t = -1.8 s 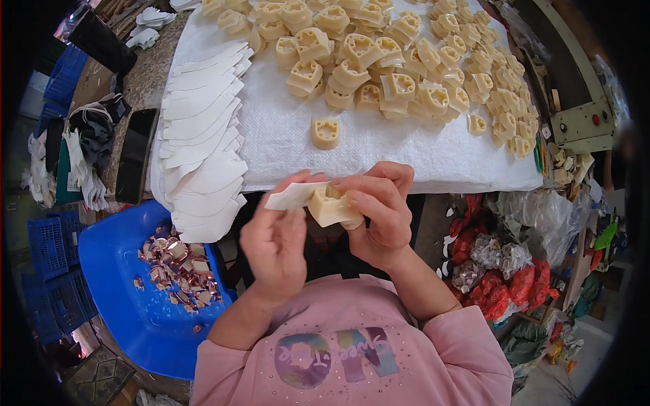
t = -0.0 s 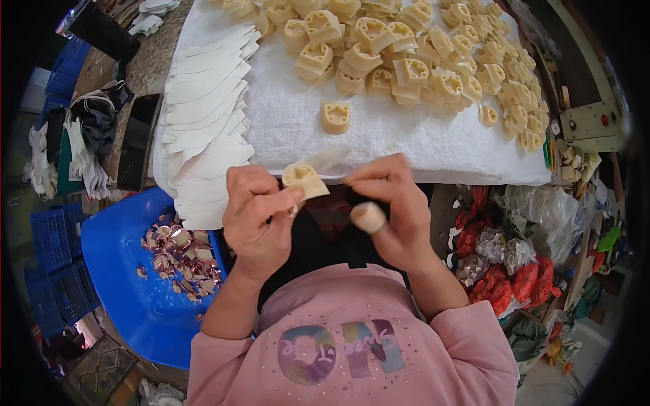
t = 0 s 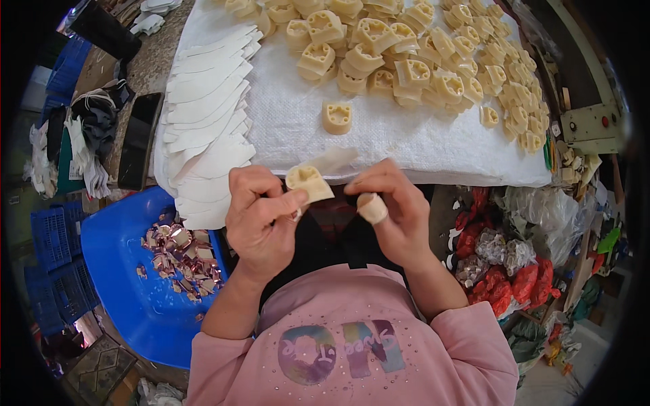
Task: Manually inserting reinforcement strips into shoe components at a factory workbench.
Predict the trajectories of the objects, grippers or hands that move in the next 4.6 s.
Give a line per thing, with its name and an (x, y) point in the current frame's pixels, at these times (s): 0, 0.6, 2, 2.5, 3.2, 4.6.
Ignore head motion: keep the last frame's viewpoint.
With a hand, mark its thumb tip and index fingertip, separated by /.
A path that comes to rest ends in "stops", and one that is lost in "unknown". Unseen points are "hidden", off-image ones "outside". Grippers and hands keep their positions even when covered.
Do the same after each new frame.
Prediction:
beige plastic heel block: (309, 185) (348, 200) (344, 192) (348, 194) (342, 205) (340, 198)
curved white and metallic pink strip: (327, 162) (342, 190) (334, 197) (359, 194) (331, 196) (326, 192)
left hand: (301, 197)/(302, 195) (340, 217)/(343, 213) (344, 203)/(339, 194) (348, 203)/(338, 195) (338, 203)/(347, 167) (344, 210)/(331, 154)
right hand: (344, 215)/(351, 195) (377, 195)/(358, 189) (349, 193)/(352, 183) (395, 195)/(369, 182) (340, 223)/(341, 191) (358, 179)/(328, 172)

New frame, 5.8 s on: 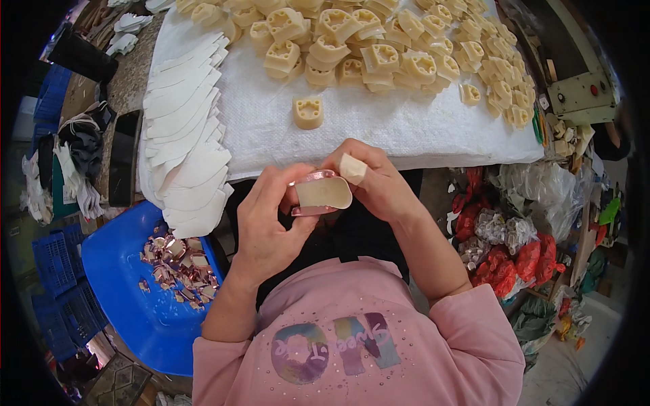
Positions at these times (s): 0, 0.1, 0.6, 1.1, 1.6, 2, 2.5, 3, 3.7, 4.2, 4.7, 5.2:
beige plastic heel block: (323, 194) (326, 200) (331, 202) (318, 199) (309, 193) (303, 194) (185, 227) (174, 246) stops
curved white and metallic pink strip: (317, 177) (320, 182) (318, 190) (306, 186) (313, 181) (292, 191) (171, 226) (159, 250) (159, 250) (159, 250) hidden hidden
curved white and metallic pink strip: hidden hidden hidden hidden hidden hidden hidden hidden (191, 213) (252, 177) (278, 168) (326, 185)
curved white and metallic pink strip: hidden hidden hidden hidden hidden hidden hidden hidden hidden (230, 163) (254, 144) (267, 141)
left hand: (317, 210)/(306, 170) (313, 215)/(310, 175) (343, 210)/(317, 191) (338, 195)/(303, 194) (322, 207)/(297, 185) (301, 209)/(288, 195) (179, 235)/(170, 228) (180, 224)/(176, 211) (179, 215)/(184, 224) (180, 214)/(185, 215) (243, 177)/(259, 142) (235, 139)/(245, 124)
right hand: (335, 162)/(326, 173) (338, 169)/(333, 180) (345, 175)/(325, 179) (336, 171)/(312, 170) (332, 199)/(301, 164) (300, 206)/(302, 184) (252, 191)/(241, 172) (236, 198)/(219, 189) (214, 240)/(207, 232) (284, 149)/(279, 136) (300, 174)/(291, 162) (339, 173)/(336, 170)

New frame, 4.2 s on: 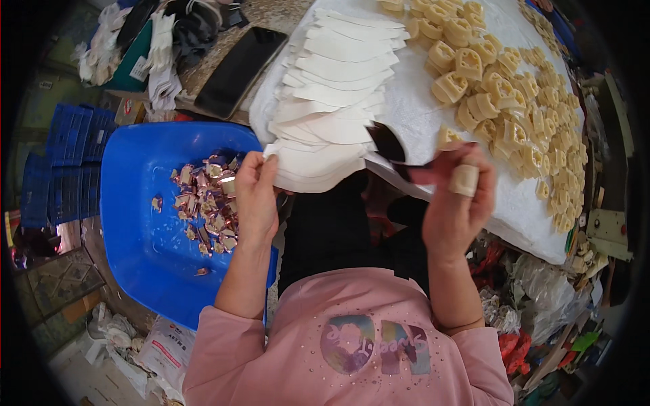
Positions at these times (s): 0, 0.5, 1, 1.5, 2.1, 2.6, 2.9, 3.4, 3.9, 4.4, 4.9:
beige plastic heel block: (448, 138) (448, 138) (448, 138) (448, 138) (448, 138) (448, 138) (450, 145) (465, 174) (459, 219) (451, 216) (445, 198)
curved white and metallic pink strip: (416, 171) (436, 176) (470, 210) (492, 185) (473, 174) (403, 162) (396, 156) (398, 164) (436, 186) (429, 194) (428, 190)
curved white and metallic pink strip: (389, 145) (416, 143) (419, 145) (370, 122) (319, 107) stops
left hand: (274, 158)/(278, 161) (409, 166)/(418, 143) (410, 130)/(414, 122) (371, 102)/(372, 79) (388, 160)/(399, 122) (394, 150)/(407, 138) (381, 147)/(399, 135) (390, 160)/(405, 151) (433, 195)/(448, 183) (430, 205)/(436, 186) (424, 193)/(426, 184)
right hand: (464, 169)/(458, 154) (447, 190)/(461, 180) (484, 207)/(480, 203) (519, 193)/(514, 184) (476, 186)/(486, 176) (440, 168)/(449, 148) (435, 153)/(447, 141) (454, 187)/(471, 165) (454, 214)/(481, 211) (448, 211)/(475, 207) (446, 217)/(452, 211)

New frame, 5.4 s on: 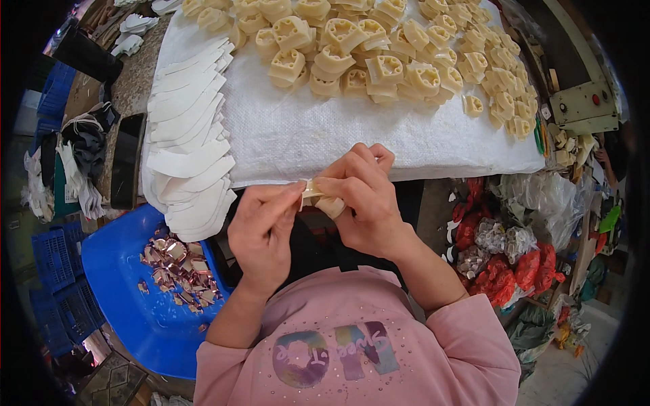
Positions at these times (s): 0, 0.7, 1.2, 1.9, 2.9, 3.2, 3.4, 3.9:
beige plastic heel block: (314, 193) (333, 216) (307, 205) (324, 203) (321, 201) (318, 196) (319, 199) (337, 208)
curved white and metallic pink strip: (304, 193) (326, 215) (332, 176) (318, 192) (323, 191) (306, 201) (306, 198) (326, 202)
left hand: (297, 206)/(296, 187) (328, 214)/(316, 212) (309, 218)/(303, 219) (319, 217)/(318, 220) (317, 207)/(307, 196) (322, 204)/(314, 194) (320, 201)/(313, 192) (333, 219)/(328, 217)
right hand: (329, 196)/(324, 193) (329, 221)/(327, 212) (352, 194)/(341, 181) (340, 207)/(323, 192) (344, 181)/(331, 153) (329, 196)/(324, 187) (329, 200)/(328, 186) (350, 204)/(336, 172)

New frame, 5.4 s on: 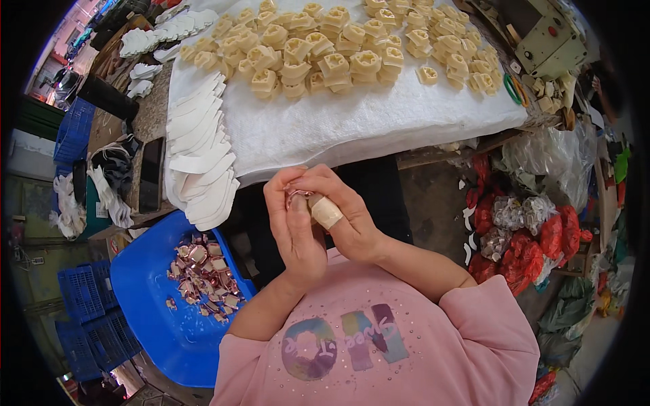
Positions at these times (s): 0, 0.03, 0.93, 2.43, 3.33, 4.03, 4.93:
beige plastic heel block: (302, 198) (301, 198) (326, 194) (319, 185) (193, 227) (171, 261) hidden
curved white and metallic pink strip: (297, 192) (296, 192) (317, 181) (312, 166) (191, 218) (172, 255) hidden
curved white and metallic pink strip: (199, 163) (199, 163) (199, 163) (199, 163) (199, 163) (190, 175) (269, 152)
thin metal tool: hidden hidden hidden hidden (290, 150) (198, 150) hidden
left hand: (294, 197)/(294, 166) (295, 199)/(295, 168) (326, 209)/(315, 174) (335, 183)/(306, 171) (207, 224)/(191, 220) (190, 188)/(177, 171) (256, 152)/(279, 137)
right hand: (318, 202)/(293, 182) (318, 203)/(292, 183) (331, 166)/(327, 177) (337, 168)/(319, 163) (273, 156)/(264, 141) (217, 161)/(213, 156) (345, 83)/(334, 62)

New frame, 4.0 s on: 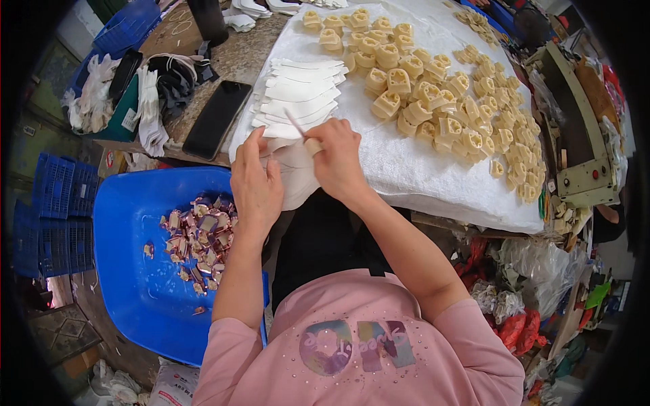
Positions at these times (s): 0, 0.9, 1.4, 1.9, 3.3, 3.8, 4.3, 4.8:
beige plastic heel block: (449, 129) (451, 129) (449, 148) (411, 206) (408, 205) (404, 190) (408, 195) (411, 206)
curved white and metallic pink strip: (279, 145) (379, 173) (370, 175) (389, 182) (389, 186) (390, 180) (403, 191) (406, 202)
left hand: (269, 157)/(264, 131) (365, 165)/(383, 162) (357, 168)/(374, 165) (383, 192)/(401, 182) (385, 191)/(402, 185) (377, 184)/(379, 176) (394, 202)/(398, 187) (394, 208)/(396, 194)
right hand: (309, 146)/(309, 139) (448, 147)/(453, 127) (452, 152)/(458, 136) (412, 210)/(431, 198) (410, 213)/(419, 203) (411, 209)/(415, 197) (408, 214)/(410, 212) (406, 215)/(413, 201)

